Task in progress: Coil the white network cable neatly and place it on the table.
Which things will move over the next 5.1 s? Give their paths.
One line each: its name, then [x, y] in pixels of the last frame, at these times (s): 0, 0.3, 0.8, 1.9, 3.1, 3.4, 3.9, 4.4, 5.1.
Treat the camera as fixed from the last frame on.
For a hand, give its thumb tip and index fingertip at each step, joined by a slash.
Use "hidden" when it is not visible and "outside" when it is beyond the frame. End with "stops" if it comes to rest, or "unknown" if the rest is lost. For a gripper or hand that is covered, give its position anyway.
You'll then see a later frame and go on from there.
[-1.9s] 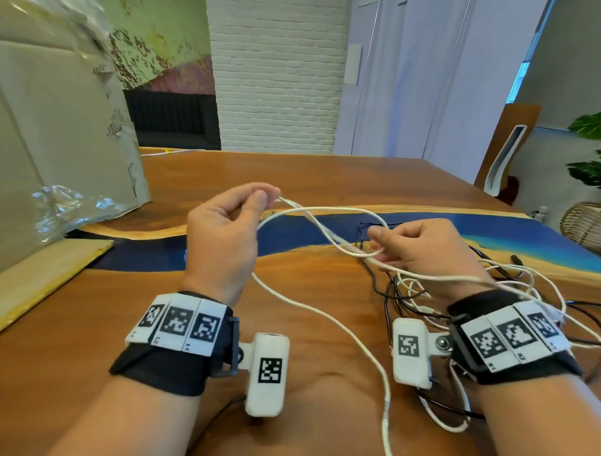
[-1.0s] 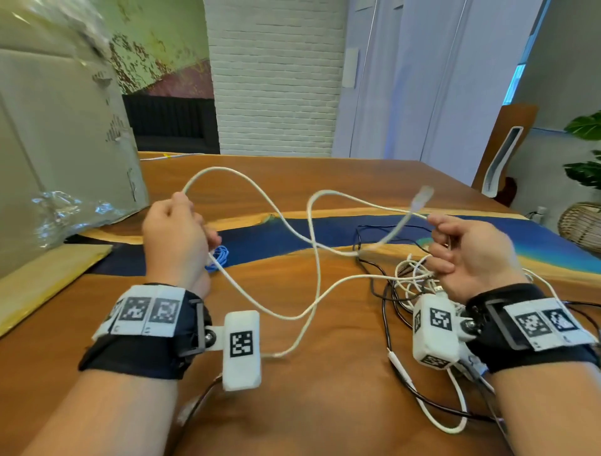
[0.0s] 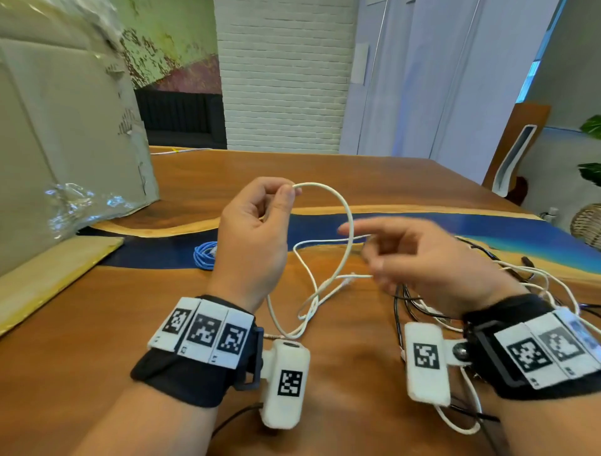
white network cable: [340, 263] [357, 202] [374, 204] [337, 227] [349, 244] [325, 207] [294, 237] [334, 218] [315, 242]
left hand: [284, 185]/[298, 190] [284, 193]/[301, 190] [320, 211]/[324, 198] [314, 222]/[325, 256] [329, 246]/[352, 277] [292, 200]/[323, 193] [294, 221]/[310, 215] [311, 211]/[343, 221] [316, 242]/[328, 251]
right hand: [363, 265]/[342, 231] [332, 248]/[323, 275] [446, 181]/[425, 192] [362, 227]/[344, 220] [370, 220]/[370, 250] [354, 243]/[334, 248] [303, 274]/[311, 307] [382, 216]/[374, 241] [329, 250]/[346, 283]

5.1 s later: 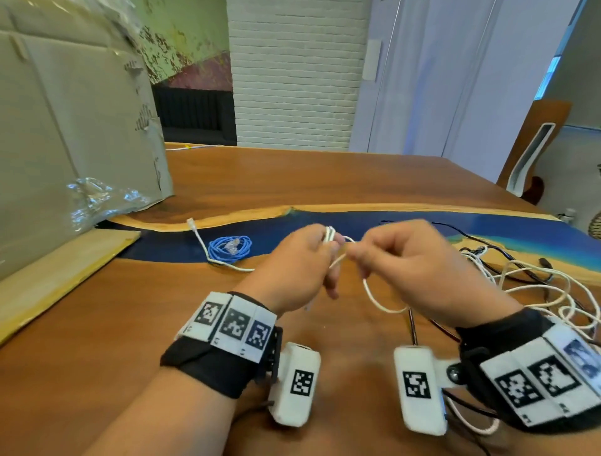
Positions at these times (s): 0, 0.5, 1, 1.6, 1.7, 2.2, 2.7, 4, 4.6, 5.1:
white network cable: [332, 239] [346, 230] [317, 236] [355, 243] [352, 249] [339, 226] [315, 231] [345, 233] [343, 225] [338, 256]
left hand: [332, 238]/[344, 248] [327, 208]/[356, 216] [293, 196]/[309, 206] [343, 234]/[350, 267] [347, 229]/[369, 271] [315, 198]/[344, 214] [297, 191]/[327, 187] [319, 191]/[327, 222] [305, 195]/[325, 213] [336, 247]/[341, 273]
right hand: [347, 247]/[364, 280] [369, 224]/[357, 252] [327, 267]/[324, 297] [386, 211]/[412, 250] [388, 211]/[405, 248] [366, 227]/[344, 239] [334, 258]/[329, 282] [359, 236]/[351, 240] [354, 235]/[347, 250] [343, 260]/[352, 277]

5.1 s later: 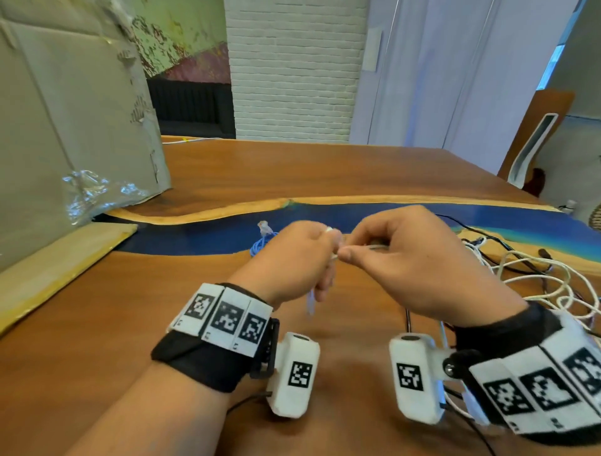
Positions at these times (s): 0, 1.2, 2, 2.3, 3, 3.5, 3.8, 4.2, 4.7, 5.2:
white network cable: [334, 246] [332, 224] [337, 235] [326, 235] [315, 232] [335, 223] [330, 226] [329, 221] [331, 232] [339, 228]
left hand: [332, 238]/[338, 264] [318, 197]/[329, 244] [321, 192]/[323, 238] [313, 191]/[318, 233] [302, 191]/[299, 237] [303, 179]/[310, 214] [304, 182]/[312, 222] [311, 184]/[312, 225] [317, 197]/[316, 234] [325, 198]/[325, 234]
right hand: [339, 250]/[348, 267] [342, 235]/[325, 233] [338, 245]/[349, 208] [342, 230]/[355, 191] [357, 234]/[342, 217] [344, 222]/[338, 219] [340, 239]/[323, 231] [332, 234]/[327, 220] [320, 258]/[309, 209] [325, 252]/[327, 222]

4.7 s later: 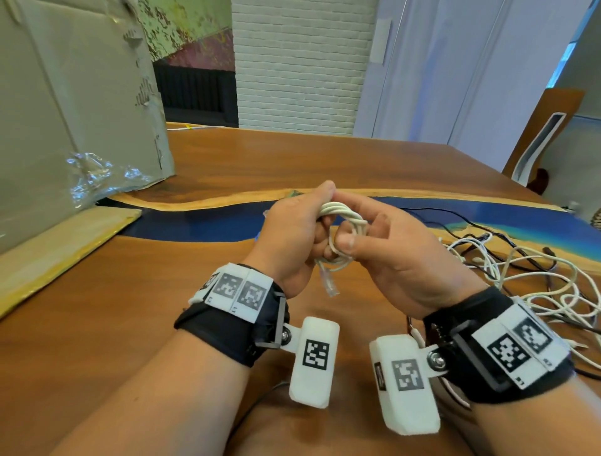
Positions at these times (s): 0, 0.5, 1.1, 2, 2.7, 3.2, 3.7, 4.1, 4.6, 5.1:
white network cable: [342, 221] [349, 218] [346, 211] [326, 191] [331, 194] [342, 204] [351, 201] [344, 202] [346, 212] [347, 209]
left hand: [327, 186]/[326, 222] [336, 186]/[335, 223] [326, 178]/[328, 218] [282, 154]/[302, 183] [289, 167]/[313, 194] [315, 175]/[326, 207] [328, 176]/[340, 211] [332, 176]/[326, 210] [333, 192]/[329, 230] [330, 187]/[331, 215]
right hand: [331, 246]/[319, 198] [334, 241]/[337, 211] [339, 226]/[356, 216] [353, 220]/[345, 223] [339, 227]/[319, 222] [339, 229]/[322, 235] [343, 226]/[343, 212] [351, 213]/[362, 176] [360, 211]/[353, 173] [365, 211]/[358, 175]

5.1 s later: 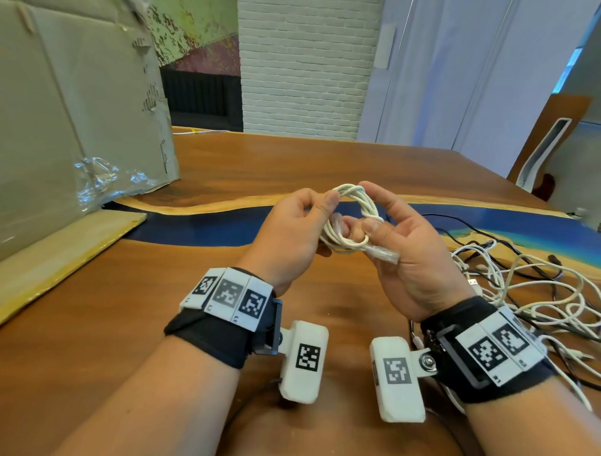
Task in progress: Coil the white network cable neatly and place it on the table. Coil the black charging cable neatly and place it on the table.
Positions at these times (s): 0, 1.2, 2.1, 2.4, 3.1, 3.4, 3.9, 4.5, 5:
white network cable: [349, 216] [350, 215] [232, 219] [215, 234] stops
black charging cable with white tag: [431, 230] [431, 230] [431, 230] [431, 230] [431, 230] [431, 230] [524, 137] outside outside
left hand: [333, 194]/[333, 222] [343, 218]/[342, 201] [225, 220]/[222, 217] [208, 229]/[197, 234] [278, 186]/[296, 191] [349, 226]/[364, 238] [310, 232]/[327, 237] [521, 186]/[468, 141] [427, 165]/[425, 216]
right hand: [367, 219]/[361, 182] [365, 221]/[361, 197] [381, 216]/[376, 191] [375, 216]/[370, 191] [429, 209]/[418, 200] [471, 271]/[458, 247] [520, 167]/[513, 188] outside outside

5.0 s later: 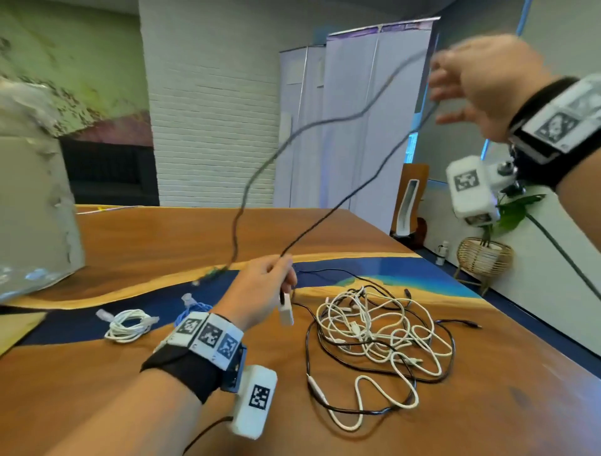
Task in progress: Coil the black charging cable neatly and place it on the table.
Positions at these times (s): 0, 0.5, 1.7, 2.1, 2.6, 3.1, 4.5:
black charging cable with white tag: [347, 193] [271, 247] [233, 330] [237, 307] [212, 315] [243, 323] [239, 328]
left hand: [288, 253]/[293, 286] [248, 223]/[257, 249] [252, 311]/[257, 337] [243, 304]/[262, 323] [216, 277]/[239, 267] [256, 322]/[258, 343] [247, 303]/[261, 332]
right hand: [441, 57]/[435, 63] [307, 228]/[302, 217] [247, 320]/[255, 330] [269, 288]/[270, 293] [246, 319]/[227, 324] [249, 325]/[266, 337] [269, 299]/[268, 305]

